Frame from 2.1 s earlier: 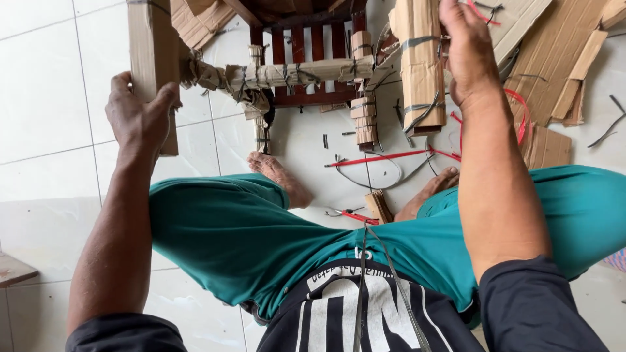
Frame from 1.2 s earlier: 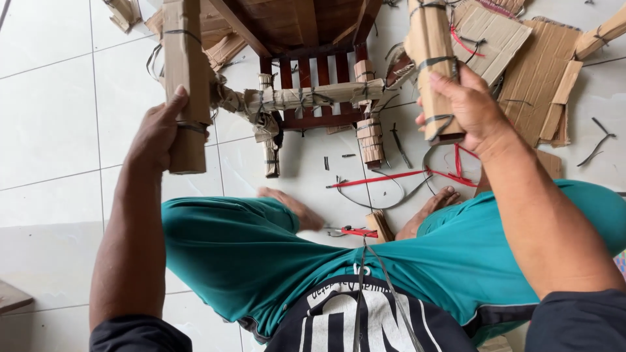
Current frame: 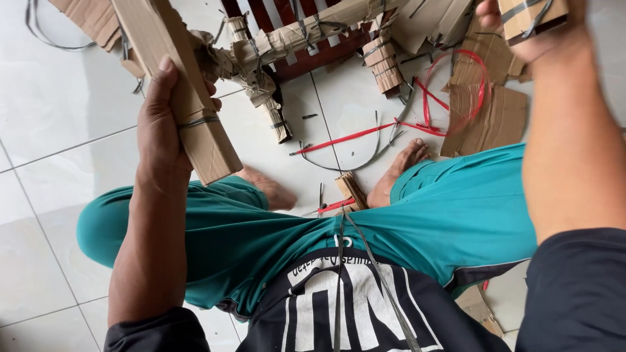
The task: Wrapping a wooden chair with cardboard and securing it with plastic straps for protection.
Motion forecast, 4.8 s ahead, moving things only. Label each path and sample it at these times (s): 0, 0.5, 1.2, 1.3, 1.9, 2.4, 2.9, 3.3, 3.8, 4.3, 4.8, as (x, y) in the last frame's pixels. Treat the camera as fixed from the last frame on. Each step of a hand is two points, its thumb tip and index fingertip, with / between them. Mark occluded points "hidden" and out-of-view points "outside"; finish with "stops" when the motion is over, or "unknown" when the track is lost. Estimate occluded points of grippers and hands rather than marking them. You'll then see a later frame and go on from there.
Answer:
wooden chair partly wrapped in cardboard: (308, 15) outside outside outside stops
knotted black plastic strap: (368, 162) (365, 163) (253, 87) (253, 89) (234, 104) (206, 49) (211, 34) outside outside (202, 48) outside
left hand: (171, 65)/(194, 65) (120, 58)/(176, 77) (142, 87)/(158, 88) (137, 90)/(167, 88) (197, 107)/(213, 100) (94, 72)/(141, 98) (61, 44)/(112, 53) (48, 36)/(110, 70) (60, 38)/(112, 56) (62, 35)/(109, 55) (133, 7)/(143, 19)
right hand: outside/(480, 21) (368, 139)/(375, 141) (264, 66)/(266, 62) (255, 62)/(258, 54) (214, 103)/(218, 105) (203, 49)/(212, 66) (232, 22)/(221, 27) outside outside (229, 58)/(230, 53) outside/(228, 12)

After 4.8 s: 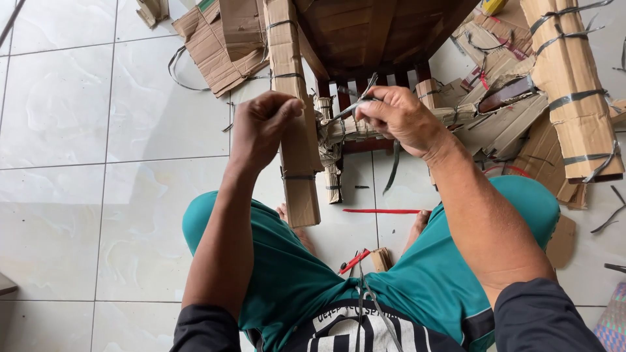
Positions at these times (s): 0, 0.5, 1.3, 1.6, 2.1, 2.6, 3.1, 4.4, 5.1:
knotted black plastic strap: (350, 110) (309, 105) (364, 76) (310, 111) (309, 124) (301, 119) (299, 136) (302, 138) (304, 143)
left hand: (302, 100)/(301, 107) (314, 120)/(314, 118) (308, 115)/(308, 120) (304, 115)/(296, 125) (299, 119)/(302, 120) (290, 110)/(296, 110) (303, 120)/(296, 121) (294, 122)/(296, 128) (299, 121)/(298, 128)
right hand: (360, 104)/(358, 115) (316, 114)/(313, 124) (440, 13)/(443, 48) (359, 81)/(343, 55) (315, 101)/(308, 77) (308, 110)/(309, 122) (300, 130)/(303, 131) (303, 126)/(298, 113) (309, 116)/(305, 112)

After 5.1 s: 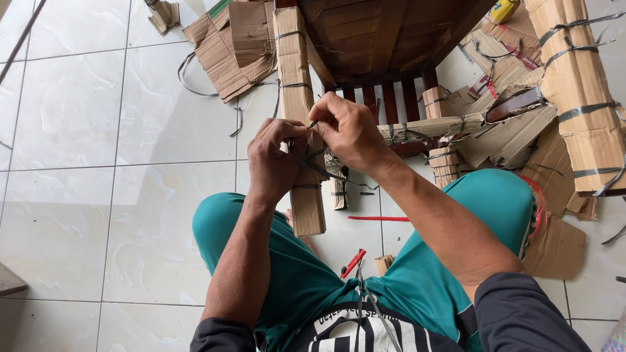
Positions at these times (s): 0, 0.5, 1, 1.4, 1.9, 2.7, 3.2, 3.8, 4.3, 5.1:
knotted black plastic strap: (311, 152) (311, 152) (312, 151) (310, 152) (300, 150) (283, 135) (308, 86) (287, 121) (282, 126) (282, 139)
left hand: (306, 130)/(305, 137) (305, 129)/(303, 138) (306, 132)/(305, 140) (303, 133)/(303, 137) (282, 123)/(283, 120) (266, 130)/(264, 137) (314, 45)/(310, 74) (239, 67)/(245, 72) (259, 93)/(262, 102) (276, 139)/(284, 150)
right hand: (316, 125)/(312, 121) (311, 131)/(316, 128) (323, 118)/(314, 110) (313, 129)/(313, 126) (320, 118)/(332, 133) (314, 105)/(317, 126) (319, 116)/(327, 129) (321, 116)/(325, 137) (317, 118)/(322, 139) (314, 118)/(319, 139)

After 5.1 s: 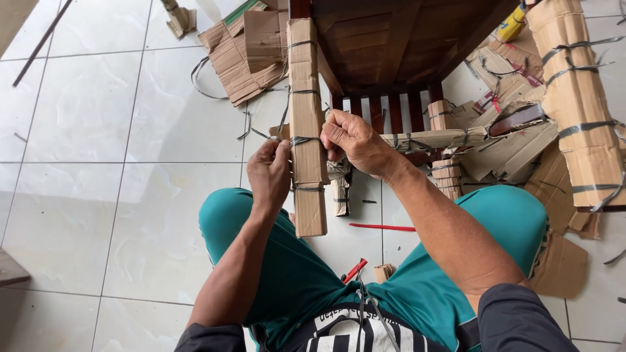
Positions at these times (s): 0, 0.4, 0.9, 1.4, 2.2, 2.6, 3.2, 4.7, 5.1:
knotted black plastic strap: (289, 142) (293, 90) (324, 103) (322, 109) (311, 125) (316, 115) (309, 120) stops
left hand: (283, 142)/(290, 152) (316, 107)/(322, 120) (318, 116)/(321, 114) (319, 121)/(324, 110) (320, 136)/(322, 133) (313, 125)/(315, 118) (307, 142)/(303, 103) (289, 122)/(293, 131) (290, 127)/(291, 134)
right hand: (321, 123)/(325, 143) (323, 116)/(328, 137) (346, 116)/(349, 134) (327, 133)/(333, 126) (318, 129)/(327, 135) (329, 133)/(327, 122) (315, 122)/(337, 116) (338, 128)/(343, 143) (348, 121)/(354, 133)

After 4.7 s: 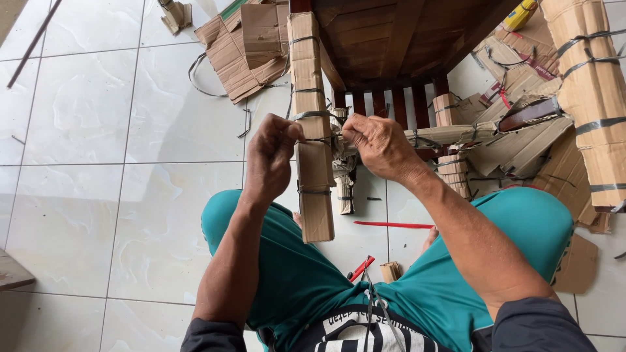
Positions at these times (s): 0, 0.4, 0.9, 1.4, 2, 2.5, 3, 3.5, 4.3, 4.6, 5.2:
knotted black plastic strap: (313, 117) (313, 117) (296, 126) (289, 121) (274, 124) (255, 132) (249, 152) (255, 155) (244, 211) (276, 243) (345, 249)
red utility knife: (361, 268) (361, 268) (361, 268) (362, 282) (381, 263) (405, 170) (339, 183) (326, 167) (376, 220) (367, 261) (355, 312)
left hand: (293, 125)/(298, 134) (294, 129)/(295, 136) (312, 128)/(320, 135) (312, 130)/(319, 136) (292, 123)/(303, 128) (281, 127)/(287, 125) (282, 142)/(281, 141) (287, 147)/(286, 147) (269, 219)/(242, 189) (296, 243)/(299, 229) (371, 274)/(372, 275)
right hand: (344, 129)/(349, 144) (354, 121)/(361, 134) (372, 149)/(374, 161) (361, 286)/(363, 269) (383, 270)/(387, 266) (417, 188)/(424, 170) (363, 188)/(364, 176) (349, 173)/(354, 148) (384, 239)/(392, 236) (375, 266)/(380, 266) (345, 251)/(336, 249)

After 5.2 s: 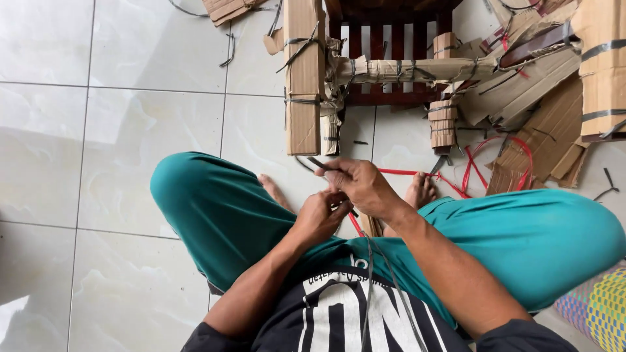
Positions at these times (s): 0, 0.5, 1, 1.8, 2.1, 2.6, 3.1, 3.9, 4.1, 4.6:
knotted black plastic strap: (328, 176) (325, 156) (325, 141) (295, 144) (295, 156) (300, 163) (300, 172) (266, 154) (255, 143) (248, 136)
left hand: (352, 203)/(352, 205) (277, 148)/(292, 149) (293, 135)/(289, 137) (304, 111)/(309, 132) (312, 127)/(307, 126) (291, 132)/(302, 130) (296, 141)/(304, 134) (273, 138)/(272, 155) (269, 126)/(272, 145) (262, 119)/(271, 134)
right hand: (328, 175)/(318, 173) (370, 158)/(369, 170) (363, 132)/(367, 153) (314, 120)/(311, 112) (310, 137)/(314, 143) (310, 104)/(295, 103) (304, 130)/(304, 130) (336, 138)/(343, 153) (321, 135)/(322, 156) (311, 124)/(312, 139)

